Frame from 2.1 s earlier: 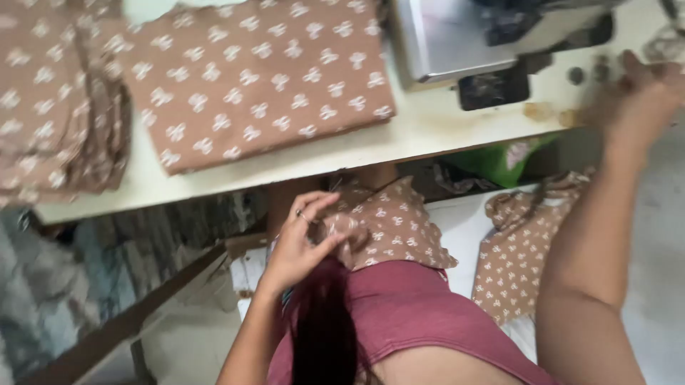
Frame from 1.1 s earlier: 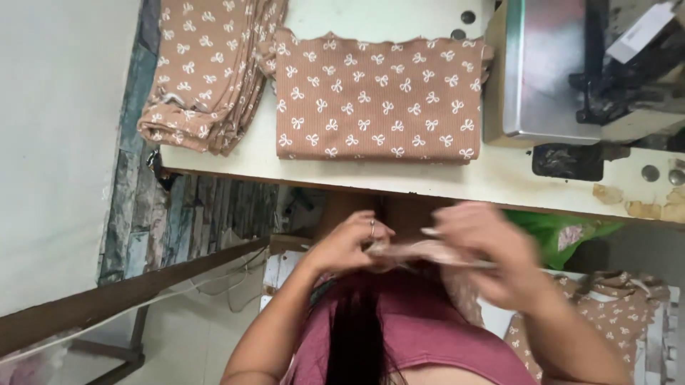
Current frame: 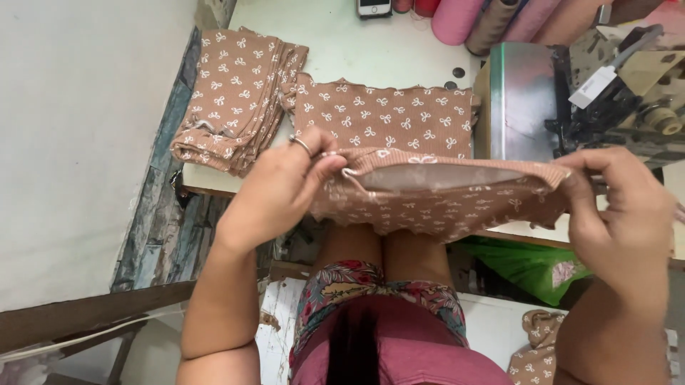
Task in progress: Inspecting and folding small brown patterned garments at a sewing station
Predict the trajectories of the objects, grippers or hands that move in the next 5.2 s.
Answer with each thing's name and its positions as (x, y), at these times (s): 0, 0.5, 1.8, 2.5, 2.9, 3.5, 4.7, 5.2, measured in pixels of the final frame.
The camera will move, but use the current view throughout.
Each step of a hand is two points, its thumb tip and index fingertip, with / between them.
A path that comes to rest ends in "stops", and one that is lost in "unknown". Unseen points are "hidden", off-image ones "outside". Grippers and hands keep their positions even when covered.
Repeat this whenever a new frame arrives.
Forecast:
brown bow-print ruffle-sleeve shirt: (433, 198) (430, 194) (376, 151) (375, 134) (375, 135) (377, 137) (382, 147) (384, 148)
left hand: (340, 163)/(327, 165) (340, 174)/(331, 168) (327, 77)/(323, 78) (308, 90)/(296, 86) (310, 143)/(292, 148) (309, 139)/(317, 142) (301, 186)/(288, 177) (268, 141)/(263, 140)
right hand: (574, 169)/(564, 165) (570, 152)/(571, 154) (438, 83)/(443, 81) (457, 114)/(477, 116) (450, 152)/(473, 154) (452, 154)/(463, 153) (466, 197)/(483, 186) (476, 194)/(486, 197)

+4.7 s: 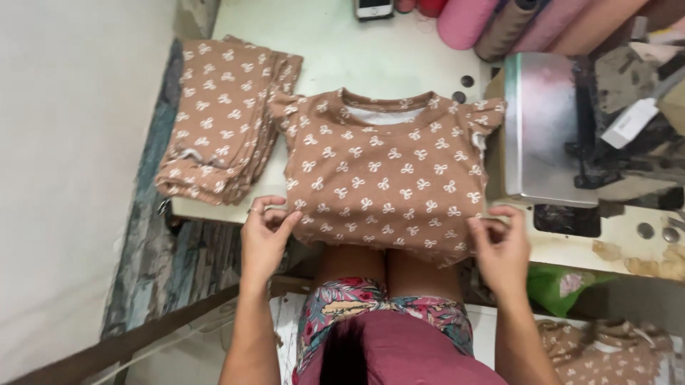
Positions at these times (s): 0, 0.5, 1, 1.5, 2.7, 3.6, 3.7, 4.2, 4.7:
brown bow-print ruffle-sleeve shirt: (385, 176) (386, 184) (388, 210) stops
brown bow-print leggings: (219, 115) (219, 115) (225, 109) (132, 51) (419, 123) (414, 178) (406, 157) (395, 157) (392, 161)
left hand: (298, 215)/(283, 204) (260, 176)/(254, 173) (245, 58)/(259, 48) (92, 12)/(85, 10) (212, 56)/(272, 28) (328, 158)/(286, 113) (316, 128)/(280, 73) (320, 147)/(333, 123) (341, 150)/(344, 133)
right hand: (474, 222)/(493, 211) (486, 222)/(497, 224) (497, 234)/(503, 236) (439, 240)/(432, 238) (474, 260)/(393, 212) (507, 180)/(493, 159) (496, 164)/(488, 142) (479, 151)/(480, 131) (454, 161)/(455, 123)

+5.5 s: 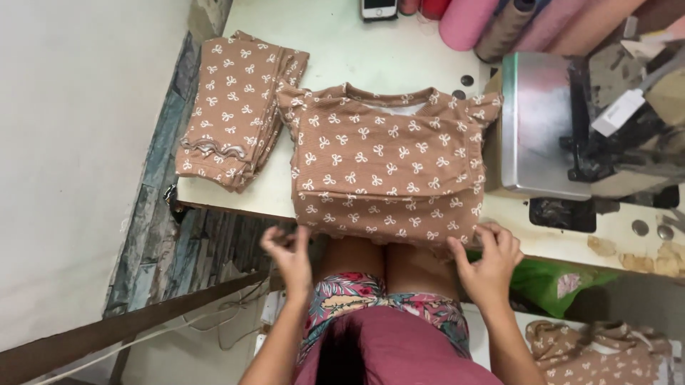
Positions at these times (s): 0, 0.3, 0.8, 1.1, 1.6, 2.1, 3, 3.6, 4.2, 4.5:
brown bow-print ruffle-sleeve shirt: (387, 182) (394, 192) (388, 207) (395, 212) (401, 149) (397, 120) (390, 141) (398, 141) (409, 143) (409, 140)
left hand: (303, 231)/(279, 229) (315, 250)/(313, 246) (304, 290)/(298, 288) (299, 299)/(293, 282) (254, 143)/(275, 129) (361, 107)/(322, 84) (438, 104)/(436, 99) (473, 96)/(466, 101) stops
right hand: (450, 242)/(473, 236) (472, 251)/(481, 238) (458, 296)/(454, 290) (469, 305)/(476, 276) (553, 151)/(531, 123) (473, 122)/(490, 98) (400, 193)/(430, 148) (403, 192)/(432, 148) (680, 220)/(677, 225) outside

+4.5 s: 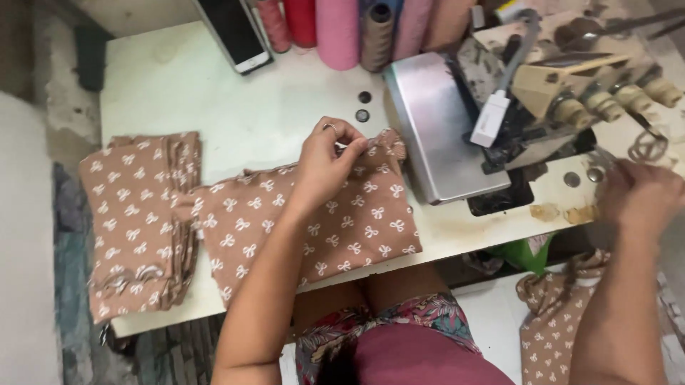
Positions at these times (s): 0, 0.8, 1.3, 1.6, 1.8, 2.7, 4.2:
brown bow-print ruffle-sleeve shirt: (310, 219) (311, 224) (310, 223) (310, 225) (309, 224) (299, 210) (299, 210)
brown bow-print ruffle-sleeve shirt: (557, 326) (557, 326) (557, 326) (557, 326) (557, 326) (557, 326) (617, 329)
pink thread snips: (610, 166) (383, 170) (382, 165) (383, 162) (382, 162) (615, 179) (605, 168)
left hand: (363, 141)/(361, 146) (357, 143)/(354, 145) (358, 142)/(355, 144) (356, 142)/(353, 144) (356, 142)/(353, 144) (382, 349)/(375, 347) (341, 318)/(329, 309)
right hand: (614, 167)/(619, 162) (379, 184)/(394, 172) (373, 168)/(386, 160) (376, 168)/(387, 160) (375, 167)/(385, 159) (615, 183)/(619, 173) (550, 274)/(555, 274)

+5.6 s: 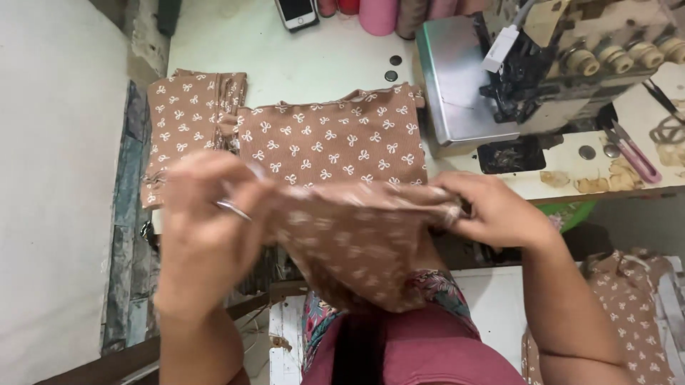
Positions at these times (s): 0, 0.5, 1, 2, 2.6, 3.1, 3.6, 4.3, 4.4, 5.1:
brown bow-print ruffle-sleeve shirt: (353, 235) (348, 214) (334, 199) (326, 179) (327, 183) (330, 182) (333, 184) (331, 184) (331, 184) (338, 195)
pink thread snips: (634, 153) (634, 153) (634, 153) (625, 151) (510, 186) (421, 198) (417, 201) (414, 197) (414, 198) (484, 111)
left hand: (285, 196)/(267, 182) (247, 196)/(241, 193) (358, 182)/(348, 163) (390, 196)/(387, 187) (384, 195)/(382, 194) (384, 200)/(384, 187) (390, 195)/(387, 192) (391, 197)/(388, 196) (391, 197)/(389, 197) (180, 233)/(172, 205)
right hand: (452, 221)/(415, 193) (443, 185)/(433, 177) (398, 171)/(392, 165) (615, 170)/(628, 159) (502, 198)/(499, 188) (402, 203)/(413, 177) (415, 211)/(427, 195) (420, 209)/(428, 196) (417, 206)/(424, 195) (509, 129)/(493, 103)

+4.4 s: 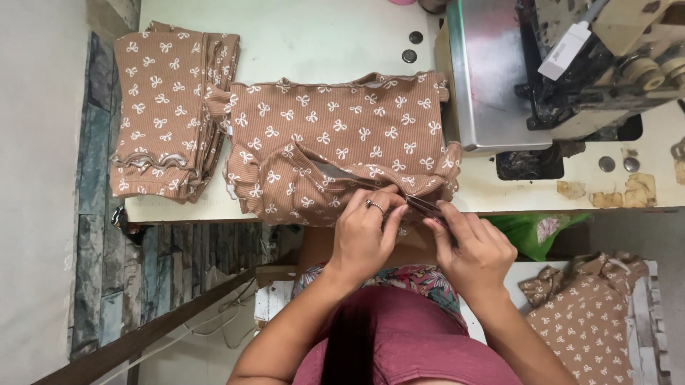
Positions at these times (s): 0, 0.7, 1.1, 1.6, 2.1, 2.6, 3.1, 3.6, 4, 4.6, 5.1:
brown bow-print ruffle-sleeve shirt: (340, 192) (345, 199) (350, 203) (359, 225) (335, 152) (340, 146) (347, 150) (346, 152) (339, 149) stops
pink thread snips: (430, 210) (519, 116) (500, 96) (510, 110) (510, 110) (510, 110) (510, 110) (497, 95) (400, 98) (365, 70) (364, 72)
left hand: (405, 207)/(402, 205) (157, 238)/(146, 207) (264, 165)/(254, 154) (212, 223)/(220, 227) (250, 97)/(246, 103) (260, 95)/(262, 93) (317, 73)/(327, 61) (362, 78)/(349, 86) (357, 67)/(351, 66) (353, 60)/(352, 63) (355, 55)/(353, 57)
right hand: (431, 216)/(440, 205) (541, 138)/(529, 107) (507, 133)/(498, 103) (486, 189)/(478, 192) (413, 77)/(433, 79) (403, 74)/(412, 70) (402, 73)/(409, 62) (501, 109)/(512, 93) (422, 102)/(424, 95) (372, 84)/(384, 74) (371, 79)/(385, 78)

